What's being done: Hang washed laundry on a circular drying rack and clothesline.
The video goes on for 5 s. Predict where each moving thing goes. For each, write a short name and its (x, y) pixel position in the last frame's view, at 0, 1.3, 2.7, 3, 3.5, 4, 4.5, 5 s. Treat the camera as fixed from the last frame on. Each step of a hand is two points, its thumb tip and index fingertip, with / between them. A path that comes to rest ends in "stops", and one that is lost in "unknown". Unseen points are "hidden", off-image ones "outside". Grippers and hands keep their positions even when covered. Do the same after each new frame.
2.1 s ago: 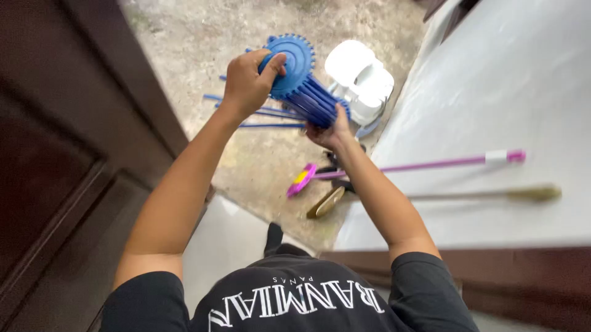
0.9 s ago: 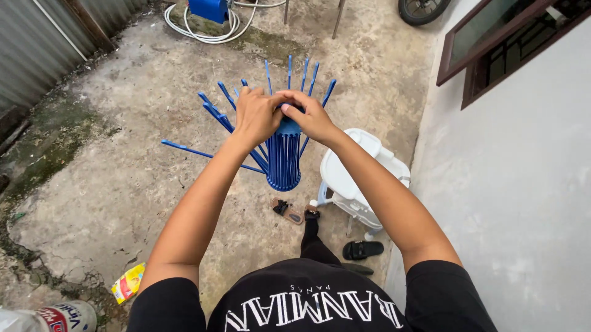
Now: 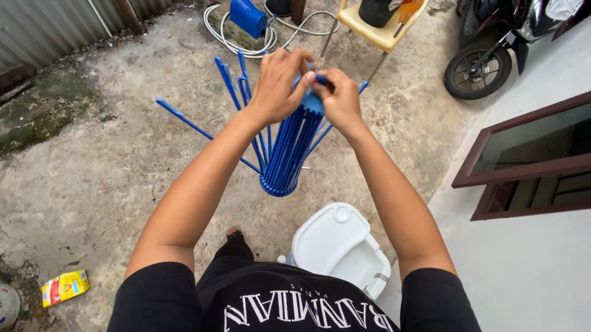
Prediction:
blue circular drying rack: (288, 148) (321, 13) outside outside outside outside outside outside
left hand: (313, 79)/(310, 62) outside outside outside outside outside outside outside
right hand: (313, 84)/(314, 78) outside outside outside outside outside outside outside

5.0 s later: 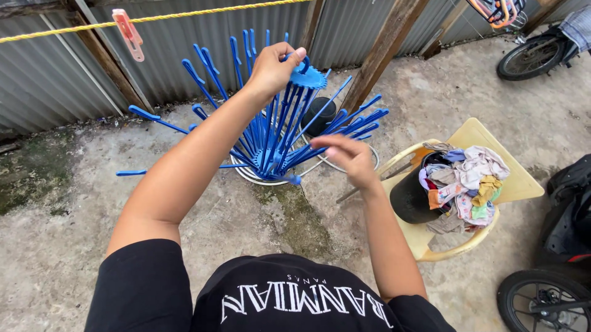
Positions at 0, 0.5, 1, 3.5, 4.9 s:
blue circular drying rack: (275, 143) (280, 149) (279, 170) hidden (310, 142)
left hand: (304, 50)/(299, 64) (326, 48)/(318, 60) (330, 59)/(322, 73) unknown
right hand: (329, 153)/(318, 144) (334, 83)/(317, 84) (301, 165)/(284, 154) (299, 126)/(316, 107) (332, 115)/(327, 120)

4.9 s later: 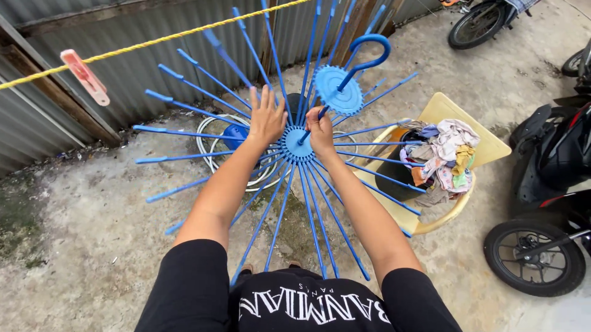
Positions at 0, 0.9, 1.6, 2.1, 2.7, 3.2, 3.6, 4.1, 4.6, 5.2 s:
blue circular drying rack: (297, 143) (281, 130) (278, 132) (271, 138) (242, 61) (234, 100) stops
left hand: (289, 117)/(290, 102) (286, 107)/(295, 111) (288, 109)/(290, 126) (267, 114)/(277, 120) (239, 32)/(245, 35) (235, 124)/(221, 98) (228, 129)/(212, 111) (222, 150)/(201, 133) (227, 146)/(207, 130) (235, 141)/(216, 127)
right hand: (313, 112)/(309, 117) (302, 114)/(301, 111) (288, 136)/(289, 120) (273, 131)/(271, 127) (240, 52)/(242, 51) (252, 98)/(256, 85) (279, 119)/(277, 103) (277, 138)/(267, 120) (281, 135)/(272, 117) (289, 130)/(285, 114)

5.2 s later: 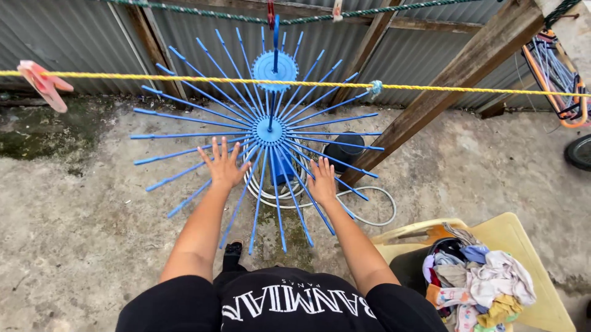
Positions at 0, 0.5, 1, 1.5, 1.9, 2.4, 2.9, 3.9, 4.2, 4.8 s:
small pale pink-white garment: (500, 277) (500, 277) (500, 277) (500, 277) (486, 270) (565, 295) (464, 283) (192, 280) (171, 273) (181, 188)
left hand: (249, 163)/(238, 142) (271, 190)/(260, 171) (302, 246)/(299, 222) (404, 290)/(415, 265) (450, 301)/(459, 276) (527, 306)/(519, 270) (504, 303)/(523, 292) (143, 271)/(158, 264) (149, 267)/(155, 264) (176, 202)/(164, 199)
right hand: (308, 176)/(311, 159) (324, 181)/(326, 168) (356, 240)/(364, 226) (457, 298)/(470, 288) (517, 290)/(545, 293) outside (523, 273)/(525, 258) (222, 286)/(207, 279) (137, 271)/(129, 259) (201, 165)/(199, 160)

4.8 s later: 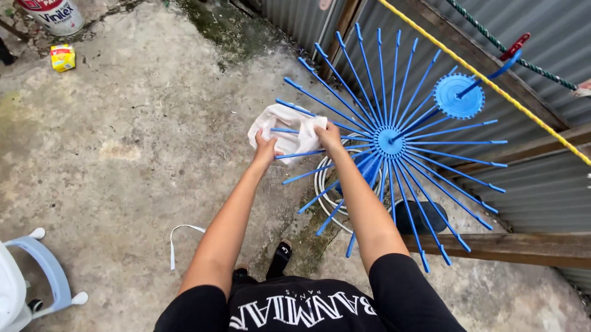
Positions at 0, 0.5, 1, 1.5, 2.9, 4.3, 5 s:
small pale pink-white garment: (287, 130) (312, 146) (248, 161) (287, 148) stops
left hand: (277, 136)/(271, 128) (293, 136)/(297, 135) (285, 158)/(289, 148) (347, 241)/(361, 229) outside (404, 327)/(405, 329) (392, 301)/(397, 303)
right hand: (314, 126)/(315, 122) (317, 146)/(316, 142) (313, 164)/(315, 149) (368, 254)/(378, 247) outside outside outside

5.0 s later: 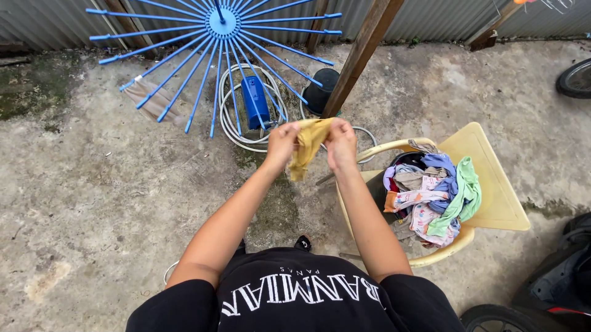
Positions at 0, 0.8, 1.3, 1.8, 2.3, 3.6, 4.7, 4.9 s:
small yellow printed shirt: (308, 143) (287, 144) (218, 91) (172, 102) (178, 109) (209, 121) (197, 147) (170, 125)
left hand: (295, 125)/(301, 124) (301, 134)/(298, 134) (236, 125)/(234, 104) (187, 115)/(175, 99) (144, 101)/(157, 91) (200, 132)/(211, 125) (145, 78)/(139, 79) (107, 62)/(112, 75)
right hand: (336, 119)/(331, 120) (264, 123)/(259, 126) (229, 124)/(236, 105) (213, 75)/(214, 72) (229, 64)/(221, 67) (273, 79)/(268, 76) (189, 109)/(194, 123) (211, 86)/(213, 101)

